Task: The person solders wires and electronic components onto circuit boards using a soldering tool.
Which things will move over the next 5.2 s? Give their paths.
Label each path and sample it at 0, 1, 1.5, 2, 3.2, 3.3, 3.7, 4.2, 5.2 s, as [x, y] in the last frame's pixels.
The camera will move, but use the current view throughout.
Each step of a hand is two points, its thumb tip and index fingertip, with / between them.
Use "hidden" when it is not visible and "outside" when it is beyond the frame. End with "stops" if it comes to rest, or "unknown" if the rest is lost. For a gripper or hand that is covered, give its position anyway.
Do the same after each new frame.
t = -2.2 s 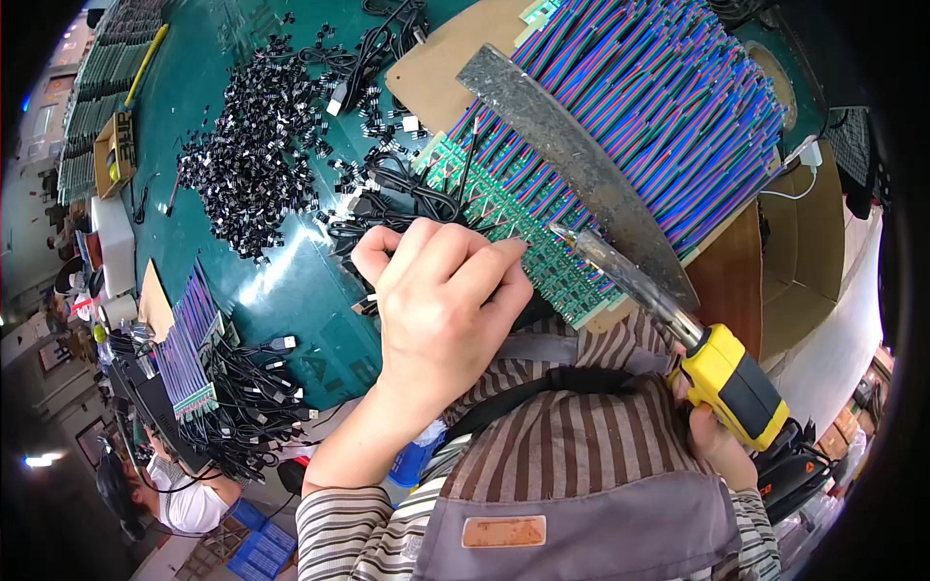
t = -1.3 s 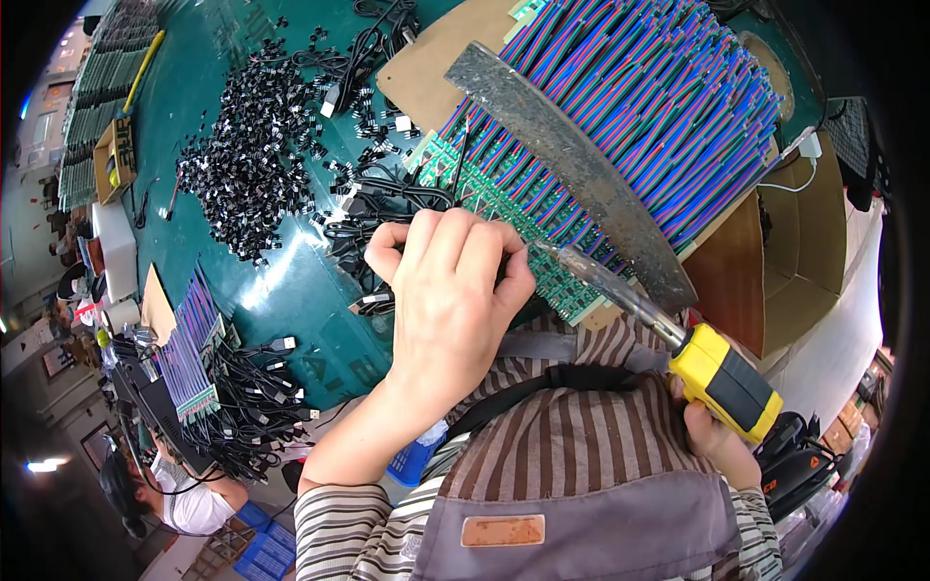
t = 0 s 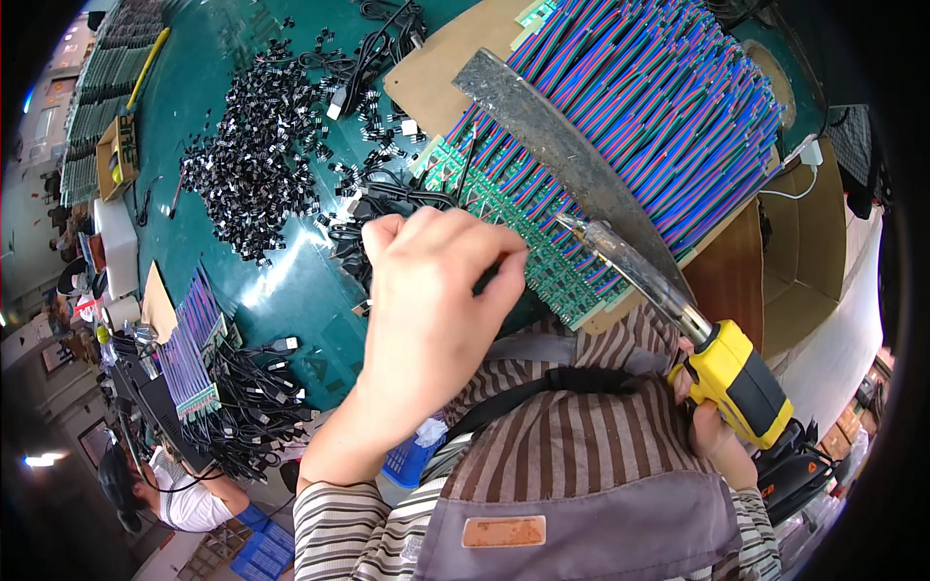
yellow soldering gun: [718, 357] [730, 274] [672, 236] [673, 211] [698, 372] [698, 372] [694, 372] [706, 377] [694, 368]
black USB cable: [363, 261] [383, 267] [393, 269] [393, 269] hidden hidden hidden hidden hidden
black USB cable: [403, 195] [451, 303] [476, 354] [504, 365] [471, 286] stops
left hand: [506, 261]/[502, 251] [525, 288]/[544, 268] [539, 342]/[547, 319] [555, 384]/[566, 362] [506, 286]/[528, 260] stops
right hand: [687, 407]/[680, 382] [616, 406]/[655, 313] [582, 333]/[605, 259] [606, 350]/[611, 277] [671, 416]/[676, 381] stops

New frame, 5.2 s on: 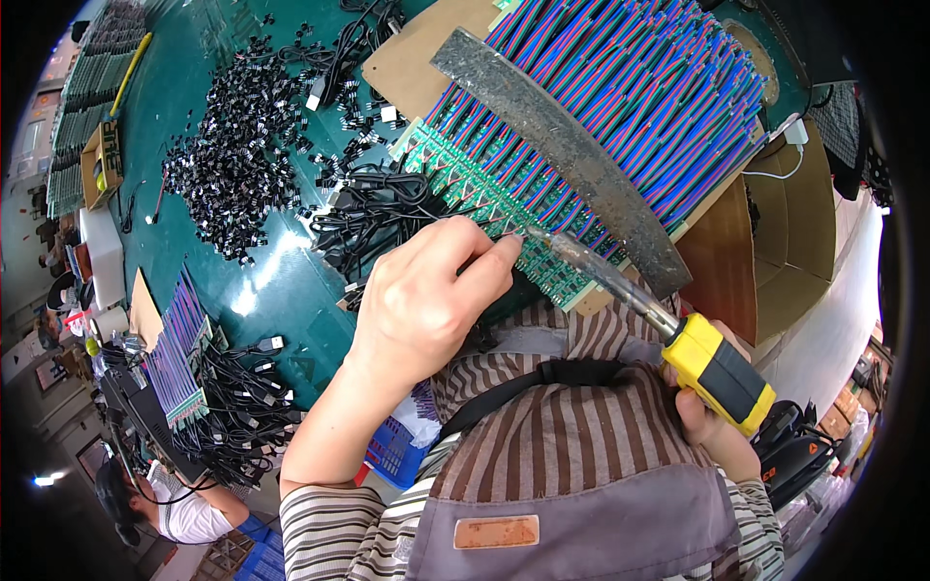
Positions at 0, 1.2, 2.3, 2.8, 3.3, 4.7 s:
yellow soldering gun: [693, 349] [799, 350] [723, 365] [810, 376] hidden [705, 355]
black USB cable: [462, 272] [458, 271] [442, 289] [423, 290] [402, 291] [402, 291]
black USB cable: [340, 60] [340, 60] [340, 60] [340, 60] [357, 21] [489, 254]
left hand: [499, 272]/[517, 241] [505, 267]/[512, 250] [508, 274]/[523, 253] [519, 284]/[530, 255] [379, 6]/outside [500, 284]/[528, 246]
right hand: [671, 399]/[673, 361] [772, 404]/[764, 312] [689, 396]/[690, 364] unknown

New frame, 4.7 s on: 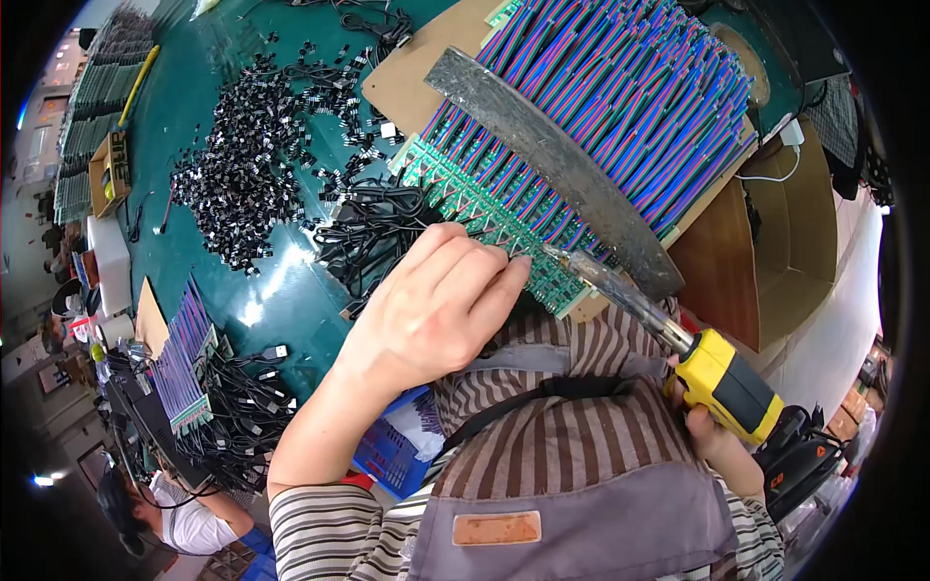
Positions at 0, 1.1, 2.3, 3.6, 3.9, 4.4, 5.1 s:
yellow soldering gun: [705, 363] [690, 371] [695, 379] [731, 348] [732, 348] [730, 339] [734, 327]
black USB cable: [487, 269] [491, 263] [503, 276] [441, 328] stops
black USB cable: hidden hidden hidden [373, 44] [385, 49] [336, 93] [336, 92]
left hand: [497, 297]/[522, 260] [495, 296]/[520, 255] [505, 306]/[524, 269] [344, 53]/[330, 72] [375, 62]/[360, 70] [277, 58]/[284, 57] [296, 55]/[292, 56]
right hand: [678, 413]/[677, 382] [668, 406]/[673, 377] [673, 419]/[679, 381] [718, 412]/[706, 342] [712, 404]/[692, 340] [709, 400]/[688, 330] [722, 386]/[678, 316]

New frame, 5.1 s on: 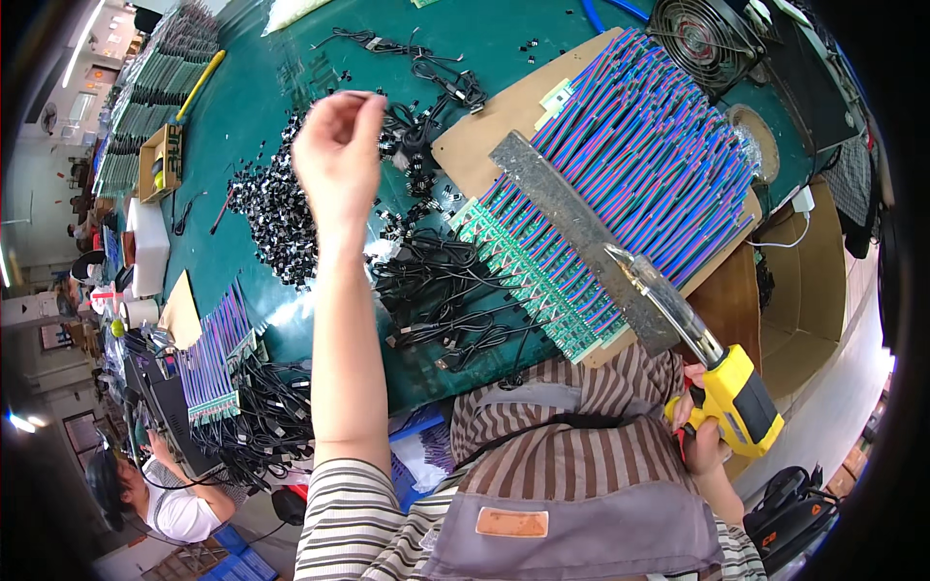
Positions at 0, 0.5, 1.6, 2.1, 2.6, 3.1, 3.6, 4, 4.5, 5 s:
yellow soldering gun: [727, 378] [724, 306] [659, 310] [693, 299] [704, 417] [687, 417] [710, 417] [709, 419] [703, 423] [691, 422]
black USB cable: [410, 142] hidden [544, 395] [536, 401] [519, 348] [523, 352] [525, 352] [521, 357] [526, 342] [525, 334]
left hand: [378, 101]/[372, 100] [540, 308]/[570, 280] [579, 371]/[585, 362] [581, 388]/[580, 377] [554, 327]/[544, 323] [555, 324]/[543, 325] [555, 324]/[543, 325] [554, 335]/[556, 324] stops
right hand: [711, 427]/[679, 367] [620, 418]/[661, 327] [598, 380]/[624, 331] [619, 388]/[641, 329] [668, 454]/[670, 425] [662, 438]/[673, 418] [682, 456]/[681, 423] [682, 456]/[678, 429] [677, 459]/[677, 430] [669, 459]/[674, 430]

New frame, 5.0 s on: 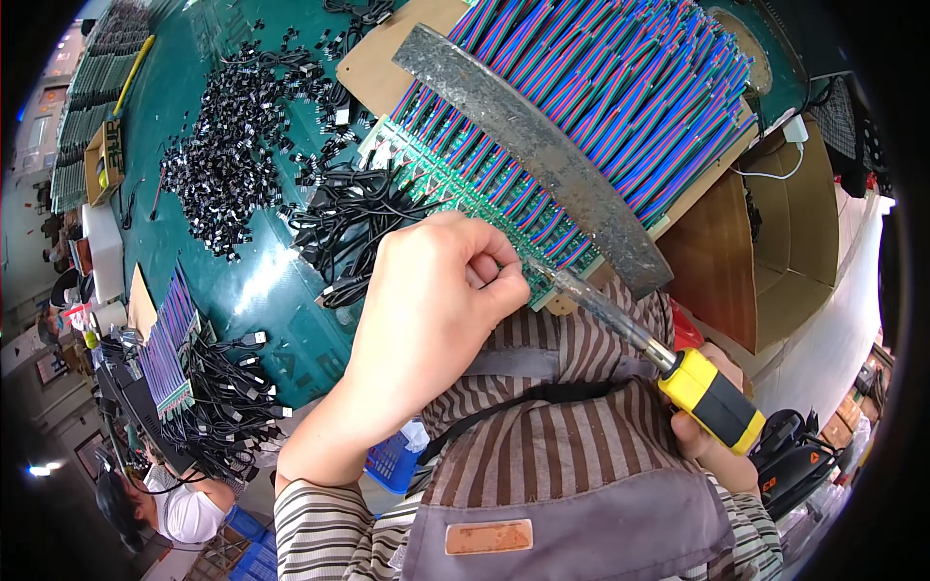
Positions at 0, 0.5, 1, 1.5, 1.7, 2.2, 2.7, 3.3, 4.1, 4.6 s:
yellow soldering gun: [687, 378] [691, 379] [717, 378] [819, 190] [822, 194] [807, 146] [852, 180] [843, 215] [840, 221] [849, 236]
black USB cable: [480, 279] [478, 279] [481, 275] [458, 282] [456, 285] [459, 293] [453, 304] [446, 318] stops
black USB cable: [371, 7] [371, 7] [371, 7] [371, 7] [371, 7] [371, 7] [371, 7] [371, 7] [383, 32] outside
black USB cable: hidden hidden hidden [357, 2] [357, 2] [357, 2] [357, 2] [357, 2] [379, 36] outside
left hand: [502, 276]/[499, 266] [502, 277]/[496, 267] [504, 273]/[498, 263] [495, 283]/[491, 273] [495, 281]/[492, 272] [497, 284]/[494, 272] [516, 305]/[500, 282] outside [408, 23]/[355, 38] [325, 10]/outside
right hand: [664, 422]/[668, 387] [670, 421]/[670, 383] [689, 414]/[682, 380] [804, 241]/[802, 219] [801, 221]/[800, 206] [803, 182]/[810, 173] [851, 209]/[829, 186] [838, 242]/[820, 214] [836, 247]/[817, 218] [841, 259]/[821, 225]

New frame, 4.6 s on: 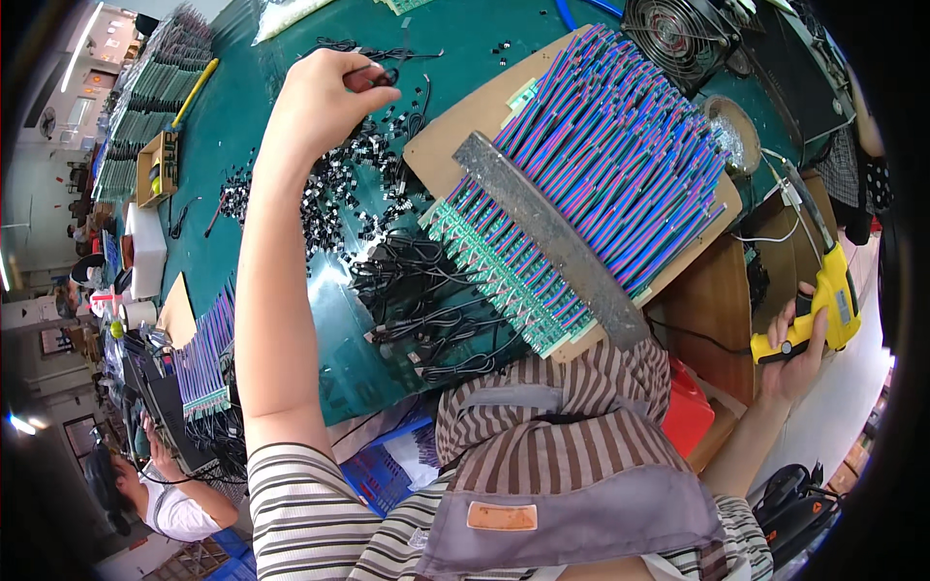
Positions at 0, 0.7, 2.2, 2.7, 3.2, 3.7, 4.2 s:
yellow soldering gun: [831, 288] [830, 301] [658, 372] [658, 368] [726, 385] [699, 437] [676, 427]
black USB cable: [371, 80] [437, 307] [524, 427] [519, 436] [494, 362] [504, 345] [499, 340]
black USB cable: [378, 80] [464, 304] [441, 299] stops
left hand: [390, 93]/[372, 76] [455, 320]/[455, 284] [564, 429]/[568, 421] [552, 425]/[562, 414] [522, 366]/[539, 348] [523, 343]/[537, 330] [523, 349]/[530, 332]
right hand: [822, 310]/[805, 281] [817, 332]/[796, 298] [585, 418]/[590, 387] [586, 409]/[596, 384] [646, 401]/[663, 372] [654, 457]/[657, 437] [650, 457]/[652, 431]

